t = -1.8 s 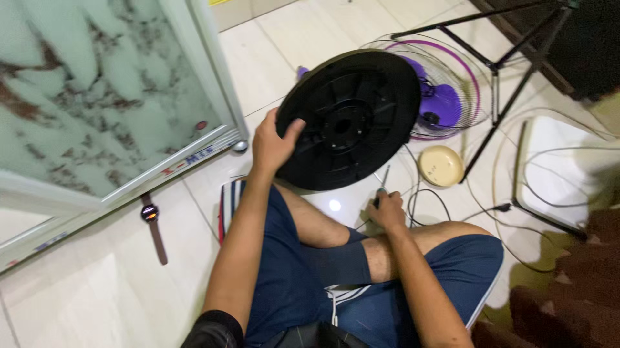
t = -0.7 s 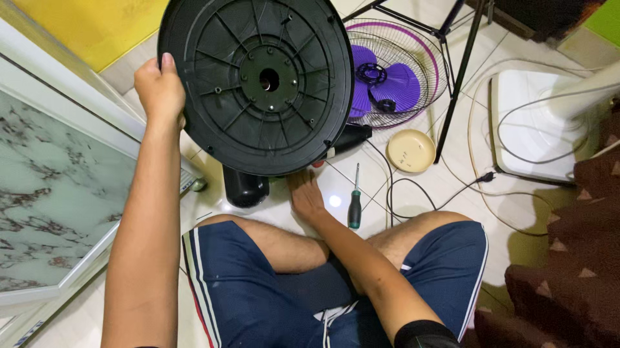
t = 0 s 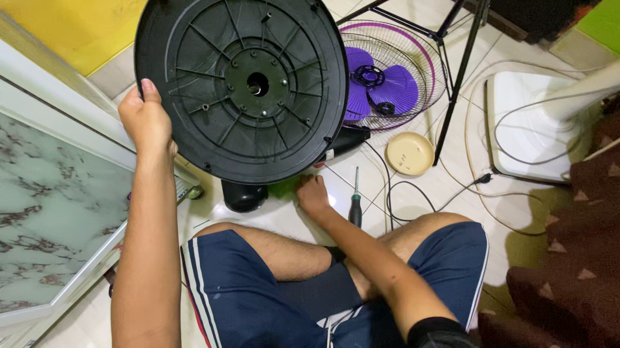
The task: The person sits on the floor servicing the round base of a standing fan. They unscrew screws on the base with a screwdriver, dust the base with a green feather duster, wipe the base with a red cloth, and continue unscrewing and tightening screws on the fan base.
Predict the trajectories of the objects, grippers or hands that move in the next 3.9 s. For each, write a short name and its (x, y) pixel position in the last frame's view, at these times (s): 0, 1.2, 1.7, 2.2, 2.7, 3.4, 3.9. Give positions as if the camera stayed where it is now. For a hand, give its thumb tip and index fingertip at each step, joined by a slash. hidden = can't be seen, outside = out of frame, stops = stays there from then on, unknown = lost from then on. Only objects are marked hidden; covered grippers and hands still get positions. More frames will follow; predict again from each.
round black fan base: (246, 83) (228, 90) (228, 94) (262, 113) (286, 120) (288, 123) (283, 126)
green duster with wooden handle: (287, 188) (301, 215) (318, 173) (366, 104) (257, 118) (282, 83) (358, 111)
red cloth: (318, 165) hidden (336, 156) (392, 114) (285, 134) (270, 135) (338, 149)
left hand: (146, 73)/(164, 79) (131, 131)/(150, 143) (128, 146)/(148, 149) (177, 164)/(188, 161) (199, 166)/(210, 159) (174, 178)/(204, 156) (180, 176)/(195, 161)
right hand: (297, 188)/(296, 182) (293, 167)/(300, 154) (334, 134)/(339, 139) (410, 125)/(421, 125) (318, 147)/(312, 131) (301, 156)/(286, 135) (360, 167)/(358, 148)

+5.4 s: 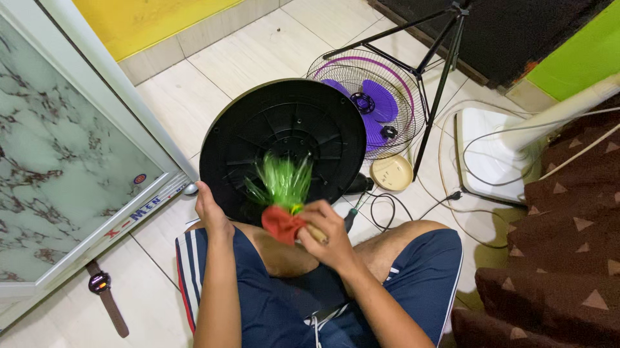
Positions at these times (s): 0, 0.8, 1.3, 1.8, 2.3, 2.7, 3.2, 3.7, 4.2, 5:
round black fan base: (284, 152) (286, 157) (301, 165) (302, 165) (303, 166) (296, 163) stops
green duster with wooden handle: (289, 196) (312, 207) (297, 206) (261, 216) (304, 198) (310, 205) (285, 208) (360, 221) (476, 189) (455, 195)
red cloth: (282, 224) (318, 228) (287, 230) (257, 253) (305, 221) (312, 228) (276, 230) (368, 228) (459, 202) (325, 144)
left hand: (199, 183)/(209, 175) (199, 186)/(211, 178) (213, 182)/(223, 176) (196, 188)/(223, 178) (212, 183)/(224, 176) (246, 188)/(250, 195) (349, 294)/(340, 270) (354, 295)/(334, 252) (354, 297)/(336, 253) (203, 173)/(185, 164)
right hand: (306, 226)/(303, 212) (336, 232)/(333, 221) (301, 232)/(303, 222) (274, 249)/(269, 236) (326, 225)/(321, 214) (335, 227)/(329, 218) (299, 231)/(295, 220) (380, 225)/(382, 221) (473, 212)/(480, 200) (330, 147)/(334, 137)

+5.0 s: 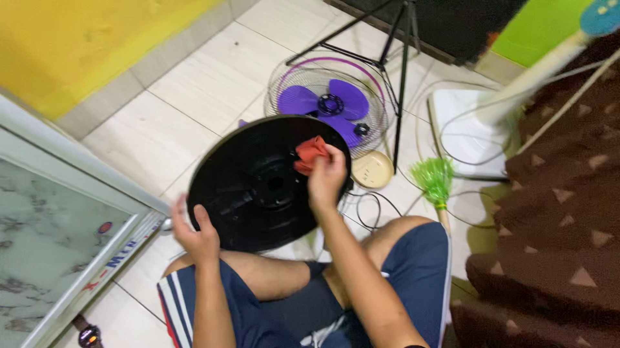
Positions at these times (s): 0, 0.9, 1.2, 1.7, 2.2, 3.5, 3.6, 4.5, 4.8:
round black fan base: (270, 183) (290, 173) (296, 171) (298, 170) (308, 165) (306, 164) (306, 164) (308, 163) (307, 159)
red cloth: (311, 155) (229, 194) (246, 171) (254, 162) (296, 144) (278, 206) (283, 213) (338, 183) (319, 208)
left hand: (198, 205)/(179, 199) (215, 199)/(231, 205) (225, 197)/(239, 191) (230, 194)/(244, 199) (245, 187)/(253, 184) (245, 192)/(255, 188) (243, 191)/(254, 188) (245, 191)/(256, 196) (244, 188)/(256, 198)
right hand: (316, 156)/(318, 146) (238, 213)/(228, 210) (251, 190)/(244, 185) (261, 172)/(255, 169) (304, 154)/(298, 146) (277, 224)/(271, 216) (287, 227)/(282, 221) (333, 191)/(338, 183) (317, 208)/(317, 198)

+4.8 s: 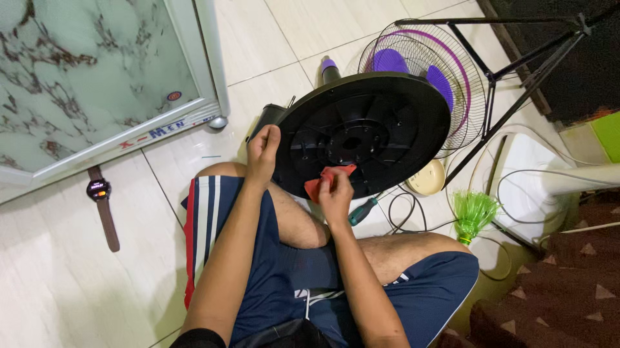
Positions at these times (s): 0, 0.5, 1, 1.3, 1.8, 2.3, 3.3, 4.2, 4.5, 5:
round black fan base: (357, 137) (358, 138) (361, 136) (363, 138) (359, 135) (359, 134) (349, 133) (309, 117) (308, 106) (301, 112)
red cloth: (328, 180) (347, 168) (363, 135) (363, 159) (304, 160) (301, 159) (320, 176) (302, 154) (289, 145) (346, 105)
left hand: (275, 128)/(280, 142) (276, 128)/(283, 137) (285, 130)/(292, 131) (287, 131)/(293, 130) (277, 127)/(289, 125) (278, 129)/(288, 131) (264, 123)/(268, 137) (215, 110)/(231, 107) (218, 95)/(228, 98) (207, 111)/(219, 112)
right hand: (327, 178)/(331, 170) (347, 171)/(349, 166) (364, 137)/(365, 128) (364, 164)/(370, 159) (305, 167)/(310, 161) (306, 165)/(305, 156) (324, 179)/(324, 170) (301, 159)/(306, 153) (288, 151)/(292, 147) (358, 122)/(361, 105)

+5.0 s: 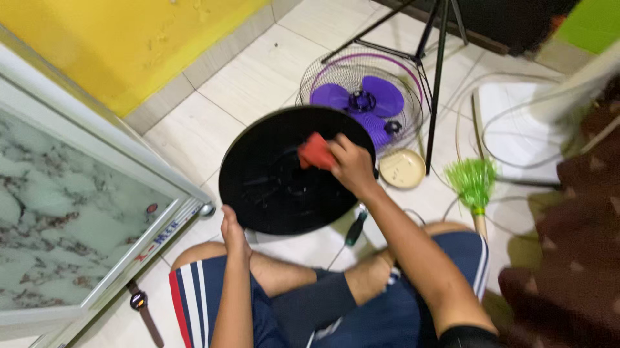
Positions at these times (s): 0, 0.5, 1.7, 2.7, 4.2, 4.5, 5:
round black fan base: (295, 171) (279, 194) (308, 177) (289, 182) (288, 174) stops
red cloth: (316, 153) (311, 170) (347, 132) (342, 137) (316, 224) (312, 228) (297, 176)
left hand: (222, 206)/(235, 201) (207, 240)/(215, 232) (246, 226)/(249, 220) (229, 233)/(236, 223) stops
right hand: (333, 160)/(327, 147) (327, 164)/(328, 158) (348, 147)/(343, 140) (343, 150)/(339, 135) (316, 225)/(316, 222) (312, 231)/(314, 227) (303, 188)/(293, 179)

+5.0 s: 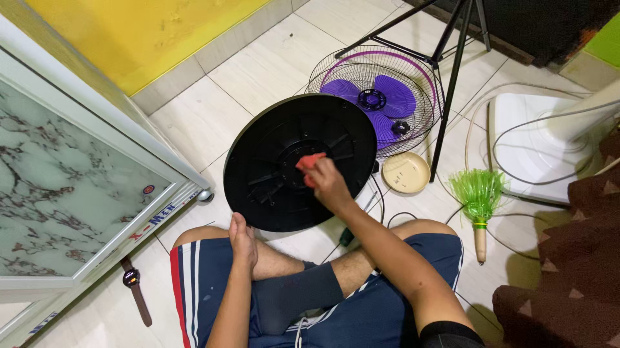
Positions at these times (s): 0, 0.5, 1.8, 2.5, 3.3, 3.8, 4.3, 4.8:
round black fan base: (300, 163) (300, 163) (312, 158) (313, 157) (314, 158) (308, 160) (311, 161) (306, 161)
red cloth: (309, 166) (309, 166) (254, 174) (259, 149) (267, 148) (272, 219) (335, 204) (308, 217)
left hand: (236, 213)/(244, 203) (235, 213)/(243, 202) (243, 204)/(257, 196) (245, 204)/(259, 195) (246, 202)/(258, 194) (239, 204)/(250, 198) (244, 209)/(253, 198) (239, 214)/(249, 202)
right hand: (314, 178)/(305, 168) (315, 172)/(311, 160) (258, 194)/(253, 181) (258, 162)/(258, 151) (269, 163)/(264, 149) (270, 231)/(271, 222) (339, 212)/(333, 209) (310, 222)/(301, 221)

